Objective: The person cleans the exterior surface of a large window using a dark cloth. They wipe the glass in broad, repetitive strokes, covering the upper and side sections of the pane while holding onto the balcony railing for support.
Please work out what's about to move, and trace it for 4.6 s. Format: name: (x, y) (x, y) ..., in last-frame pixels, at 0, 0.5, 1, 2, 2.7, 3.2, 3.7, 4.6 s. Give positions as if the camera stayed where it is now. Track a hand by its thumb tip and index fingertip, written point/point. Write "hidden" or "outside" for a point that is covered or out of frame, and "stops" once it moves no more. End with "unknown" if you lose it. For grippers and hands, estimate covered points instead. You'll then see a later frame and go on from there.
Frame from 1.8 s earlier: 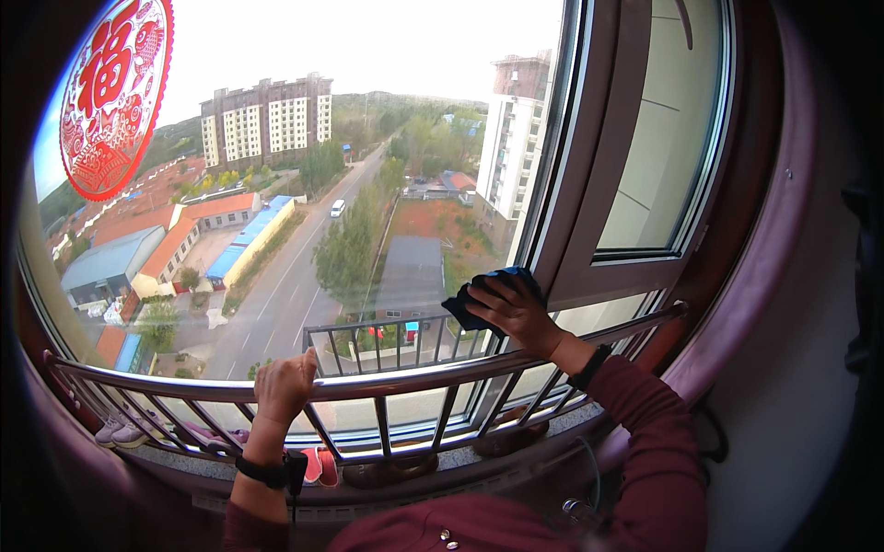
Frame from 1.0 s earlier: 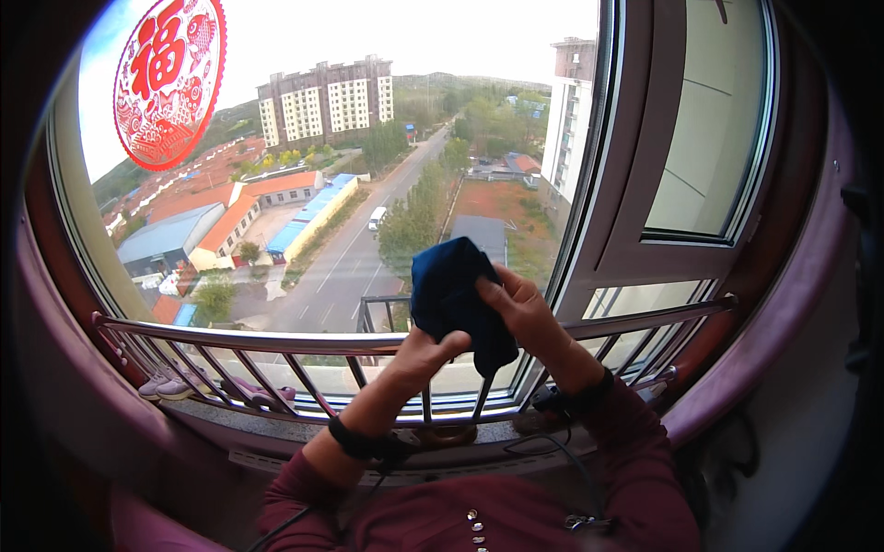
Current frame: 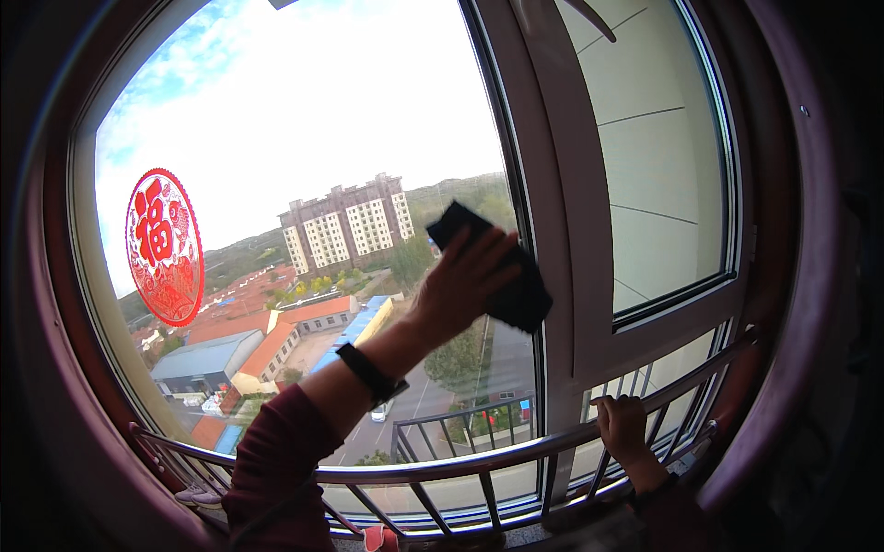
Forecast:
dark blue cloth: (492, 268) outside (448, 86) hidden (464, 375) (420, 298) (371, 205) hidden
left hand: (493, 293)/(514, 266) outside (487, 117)/(498, 97) (397, 21)/outside (460, 404)/(475, 387) (351, 17)/outside (396, 226)/(410, 201) (338, 35)/(349, 6)
right hand: (600, 408)/(597, 406) (599, 413)/(597, 407) (602, 411)/(598, 407) (604, 413)/(600, 408) (604, 411)/(600, 409) (610, 410)/(604, 411) (611, 410)/(606, 410) (619, 409)/(612, 412)

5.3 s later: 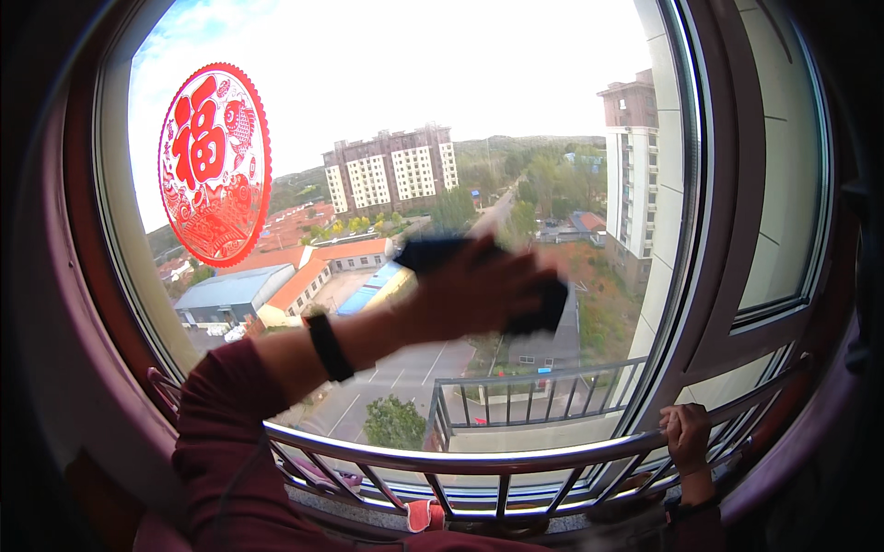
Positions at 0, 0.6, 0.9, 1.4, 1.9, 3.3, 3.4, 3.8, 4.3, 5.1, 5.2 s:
dark blue cloth: (483, 283) (338, 11) (413, 288) (373, 114) (297, 21) (306, 26) (400, 70) (451, 407) (357, 5) (580, 249) (571, 339)
left hand: (503, 310)/(531, 295) outside (435, 322)/(459, 295) (402, 135)/(424, 102) outside outside (466, 73)/(489, 40) (464, 415)/(498, 416) outside (601, 289)/(631, 263) (581, 366)/(614, 353)

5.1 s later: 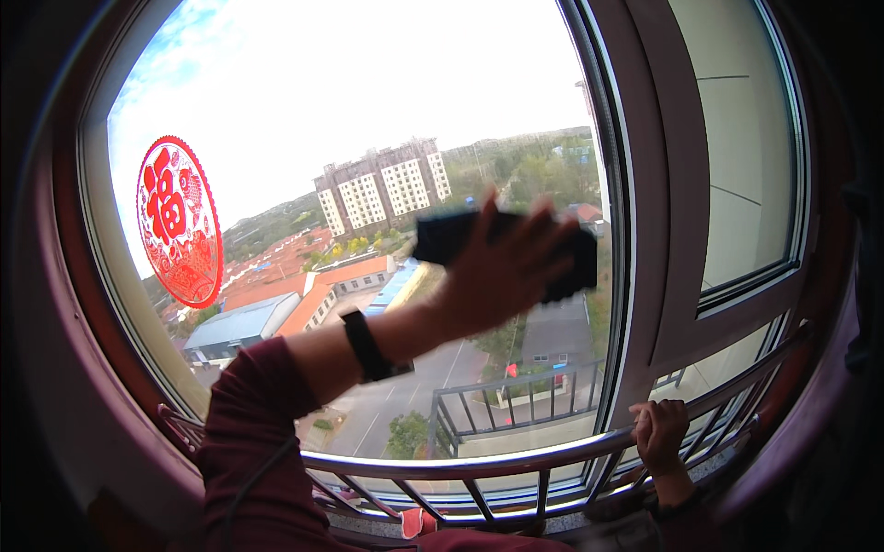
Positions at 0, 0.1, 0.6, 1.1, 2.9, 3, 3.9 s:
dark blue cloth: (508, 253) (520, 342) (509, 88) outside (347, 406) (339, 406) (342, 315)
left hand: (538, 289)/(564, 259) (536, 368)/(568, 352) (543, 121)/(565, 85) outside (342, 416)/(368, 423) (334, 414)/(361, 422) (350, 355)/(368, 341)
right hand: (643, 414)/(638, 412) (642, 414)/(638, 413) (636, 421)/(635, 417) (634, 422)/(633, 419) (641, 423)/(636, 417) (628, 431)/(624, 425) (429, 443)/(420, 441)

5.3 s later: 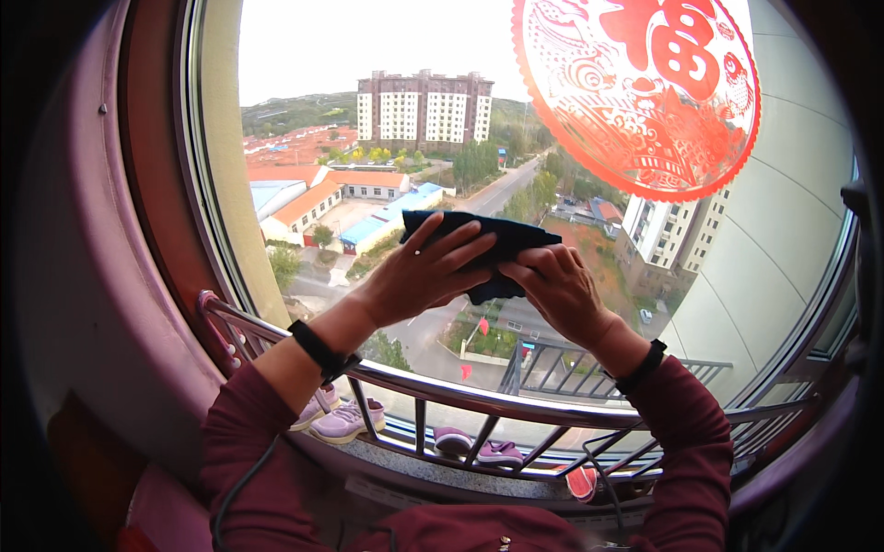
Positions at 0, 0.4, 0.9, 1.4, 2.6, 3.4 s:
dark blue cloth: (483, 251) (482, 251) outside (370, 53) (359, 281) outside
left hand: (462, 288)/(492, 271) (436, 288)/(462, 275) (298, 222)/(314, 218) (273, 283)/(286, 282) (321, 329)/(321, 342) (324, 333)/(323, 344)
right hand: (524, 288)/(506, 267) (494, 291)/(461, 271) outside (377, 91)/(352, 79) (376, 291)/(355, 291) outside

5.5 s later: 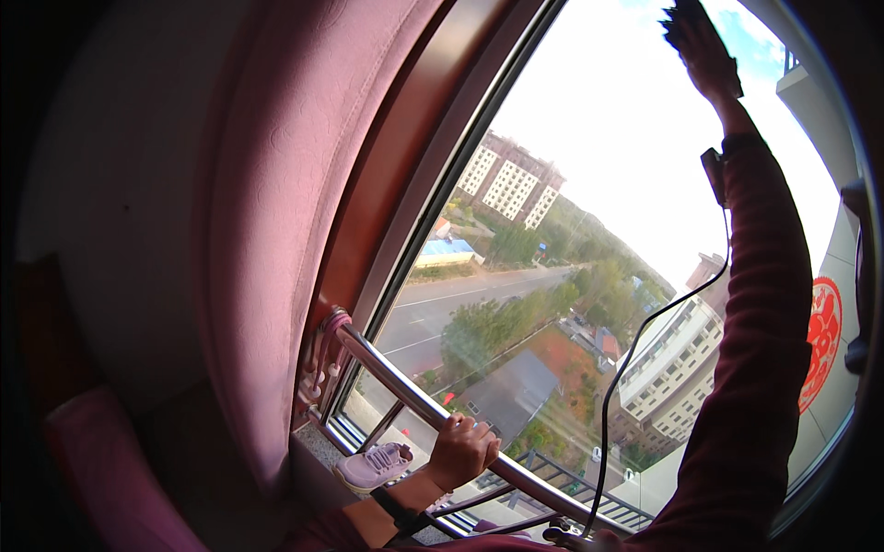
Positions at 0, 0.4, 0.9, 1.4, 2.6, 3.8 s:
dark blue cloth: (702, 44) (654, 33) (422, 292) (579, 464) (593, 445) (730, 448)
left hand: (497, 441)/(486, 445) (497, 445)/(486, 448) (497, 441)/(486, 444) (496, 436)/(484, 441) (475, 430)/(466, 436) (551, 476)/(528, 485)
right hand: (686, 43)/(666, 11) (624, 36)/(620, 8) (424, 324)/(403, 299) (581, 479)/(560, 475) (603, 463)/(580, 460) (710, 462)/(724, 446)

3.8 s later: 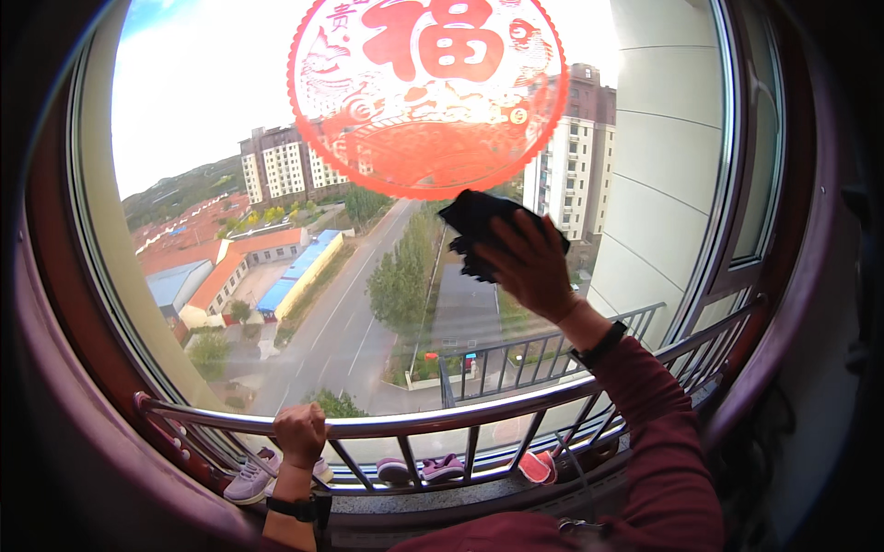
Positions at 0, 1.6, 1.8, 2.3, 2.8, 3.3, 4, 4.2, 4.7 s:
dark blue cloth: (500, 235) outside outside (573, 192) (645, 35) (648, 109) (639, 284) (678, 121) (708, 62)
left hand: (315, 405)/(315, 423) (335, 383)/(332, 401) (334, 384)/(332, 401) (342, 383)/(339, 401) (330, 384)/(328, 400) (480, 384)/(472, 402) (467, 386)/(465, 405) (462, 388)/(460, 407) (463, 390)/(459, 411)
right hand: (493, 268)/(473, 243) outside (542, 11)/outside (582, 208)/(563, 201) (625, 57)/(621, 34) (650, 135)/(642, 117) (640, 296)/(630, 300) (673, 143)/(670, 127) (699, 81)/(702, 61)

